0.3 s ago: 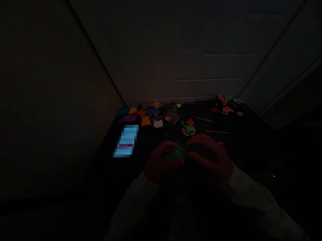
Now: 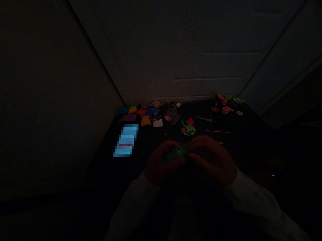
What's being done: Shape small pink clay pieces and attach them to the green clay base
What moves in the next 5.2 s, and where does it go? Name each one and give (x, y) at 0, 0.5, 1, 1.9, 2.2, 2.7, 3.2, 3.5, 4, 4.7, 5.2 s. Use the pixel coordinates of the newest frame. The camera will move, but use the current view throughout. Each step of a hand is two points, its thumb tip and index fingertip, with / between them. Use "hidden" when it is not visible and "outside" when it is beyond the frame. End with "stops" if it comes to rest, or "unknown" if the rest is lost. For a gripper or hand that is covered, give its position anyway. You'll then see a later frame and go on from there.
green clay in a clear plastic bag: (176, 154) (179, 155) (179, 160) (179, 161) (179, 160) (177, 159) (177, 158) (176, 158) (180, 154) (182, 156) (180, 157)
left hand: (183, 159)/(178, 149) (180, 157)/(180, 149) (180, 158)/(181, 151) (179, 158)/(180, 152) (178, 157)/(180, 152) (183, 161)/(182, 151) (183, 159)/(182, 152) (183, 159)/(181, 152) (175, 153)/(174, 144) (176, 155)/(176, 154) (174, 153)/(175, 151)
right hand: (192, 158)/(189, 149) (194, 158)/(192, 154) (190, 163)/(180, 154) (191, 169)/(187, 164) (194, 168)/(192, 165) (188, 157)/(184, 153) (189, 154)/(185, 152) (189, 156)/(186, 154) (191, 155)/(188, 149) (191, 152)/(188, 152) (189, 157)/(186, 153)

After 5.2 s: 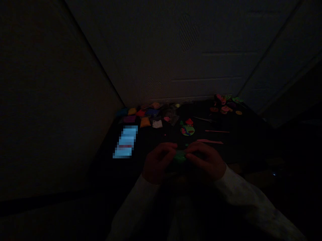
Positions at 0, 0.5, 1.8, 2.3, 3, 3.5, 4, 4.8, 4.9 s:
left hand: (174, 153)/(175, 151) (183, 162)/(184, 150) (182, 166)/(181, 151) (178, 161)/(178, 149) (180, 164)/(182, 155) (182, 167)/(182, 155) (182, 165)/(182, 155) (180, 161)/(178, 151) (180, 161)/(178, 151)
right hand: (189, 157)/(185, 153) (193, 152)/(188, 148) (191, 156)/(190, 153) (189, 155)/(188, 154) (192, 159)/(191, 159) (191, 162)/(190, 161) (189, 158)/(187, 158) (191, 159)/(190, 159) (191, 158)/(189, 157)

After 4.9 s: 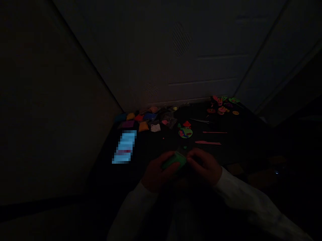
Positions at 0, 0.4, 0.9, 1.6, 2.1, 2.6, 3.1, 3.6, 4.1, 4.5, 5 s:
green clay in a clear plastic bag: (175, 161) (176, 163) (174, 163) (175, 166) (146, 132) (155, 114) (156, 118) stops
small green clay piece: (185, 147) (185, 147) (185, 147) (185, 147) (185, 147) hidden hidden hidden (186, 133) (184, 133) hidden
left hand: (178, 164)/(176, 154) (178, 165)/(177, 155) (180, 168)/(179, 158) (183, 171)/(181, 162) (150, 134)/(146, 126) (154, 117)/(155, 110) (155, 120)/(157, 110) (167, 130)/(169, 127) (159, 133)/(161, 132) stops
right hand: (189, 160)/(187, 160) (187, 161)/(186, 161) (185, 160)/(184, 160) (183, 160)/(183, 161) (196, 147)/(193, 144) (185, 147)/(184, 146) (186, 145)/(185, 147) (185, 139)/(180, 138) (189, 135)/(186, 133) (188, 136)/(185, 134) (198, 130)/(194, 131)

